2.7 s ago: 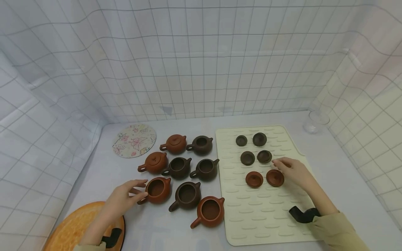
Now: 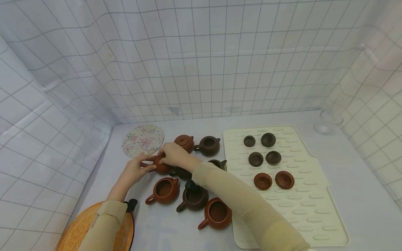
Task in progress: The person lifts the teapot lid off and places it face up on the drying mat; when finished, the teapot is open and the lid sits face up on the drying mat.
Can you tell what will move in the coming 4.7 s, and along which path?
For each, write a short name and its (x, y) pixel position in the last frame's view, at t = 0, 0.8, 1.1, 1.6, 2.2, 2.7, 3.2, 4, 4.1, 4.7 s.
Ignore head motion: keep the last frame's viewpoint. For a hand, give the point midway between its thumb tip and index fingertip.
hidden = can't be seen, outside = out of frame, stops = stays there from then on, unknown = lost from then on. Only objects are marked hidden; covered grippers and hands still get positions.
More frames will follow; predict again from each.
small red-brown clay teapot lid: (160, 160) (160, 156) (173, 145) (244, 128) (289, 133) (289, 138) stops
left hand: (149, 162) (150, 163) (150, 163) (150, 163) (151, 164) (151, 164) (150, 164) (150, 158) (150, 154) (161, 142)
right hand: (153, 159) (154, 154) (171, 143) (237, 126) (285, 127) (281, 135) (283, 133) (285, 129) (279, 126) (229, 126)

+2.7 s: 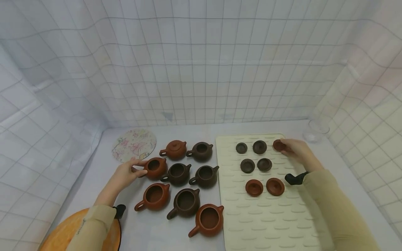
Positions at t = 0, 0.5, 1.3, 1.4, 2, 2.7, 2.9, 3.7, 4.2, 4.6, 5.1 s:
small red-brown clay teapot lid: (176, 146) (176, 146) (176, 146) (176, 146) (176, 146) (176, 146) (176, 146) (173, 145) (174, 144) (174, 144) (178, 137)
left hand: (142, 169) (141, 168) (142, 163) (142, 159) (153, 146) (158, 144) (160, 145) stops
right hand: (272, 142) (274, 140) (276, 137) (271, 133) (222, 132) (171, 136) (168, 138) (168, 144) (167, 144) (168, 143) (173, 134)

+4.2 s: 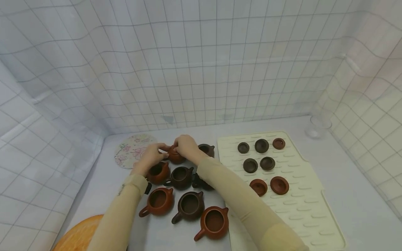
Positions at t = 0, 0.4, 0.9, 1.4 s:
small red-brown clay teapot lid: (175, 147) (175, 147) (179, 140) (216, 134)
right hand: (168, 148) (168, 147) (173, 137) (207, 133)

